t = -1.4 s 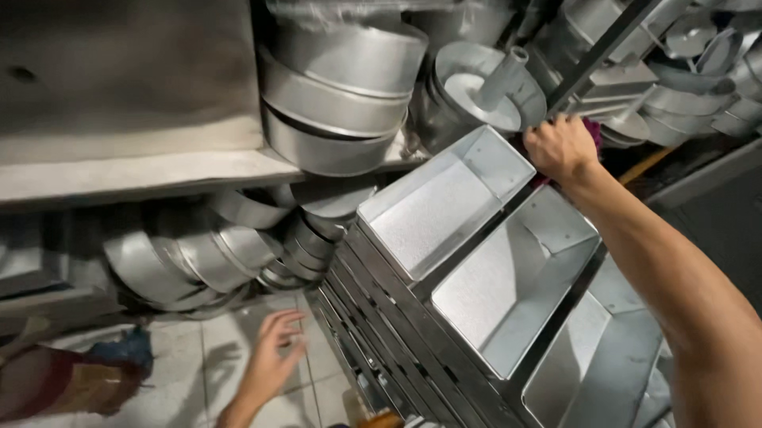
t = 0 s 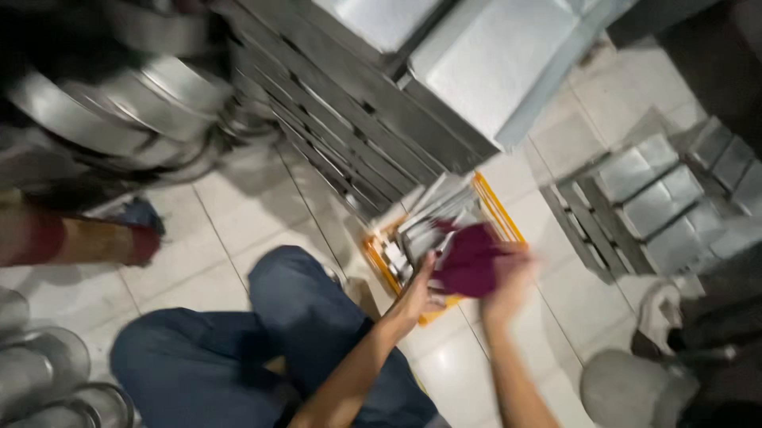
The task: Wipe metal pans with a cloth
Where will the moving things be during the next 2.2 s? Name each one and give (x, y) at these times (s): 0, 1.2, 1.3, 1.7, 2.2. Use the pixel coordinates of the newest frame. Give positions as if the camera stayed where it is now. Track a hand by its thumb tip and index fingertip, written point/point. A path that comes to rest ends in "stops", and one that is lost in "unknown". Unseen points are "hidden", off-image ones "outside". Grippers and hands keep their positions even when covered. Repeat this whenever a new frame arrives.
maroon cloth: (468, 260) (385, 302) (387, 304) (408, 302) (407, 270)
flat rectangular metal pan lid: hidden (456, 245) (456, 245) (453, 247) (477, 276)
left hand: (437, 254)/(440, 258) (428, 290)/(420, 292) (429, 287)/(419, 287) (436, 279)/(419, 282) (388, 251)/(387, 248)
right hand: (534, 261)/(517, 252) (418, 267)/(448, 270) (417, 269)/(448, 268) (437, 271)/(456, 268) (483, 328)/(485, 312)

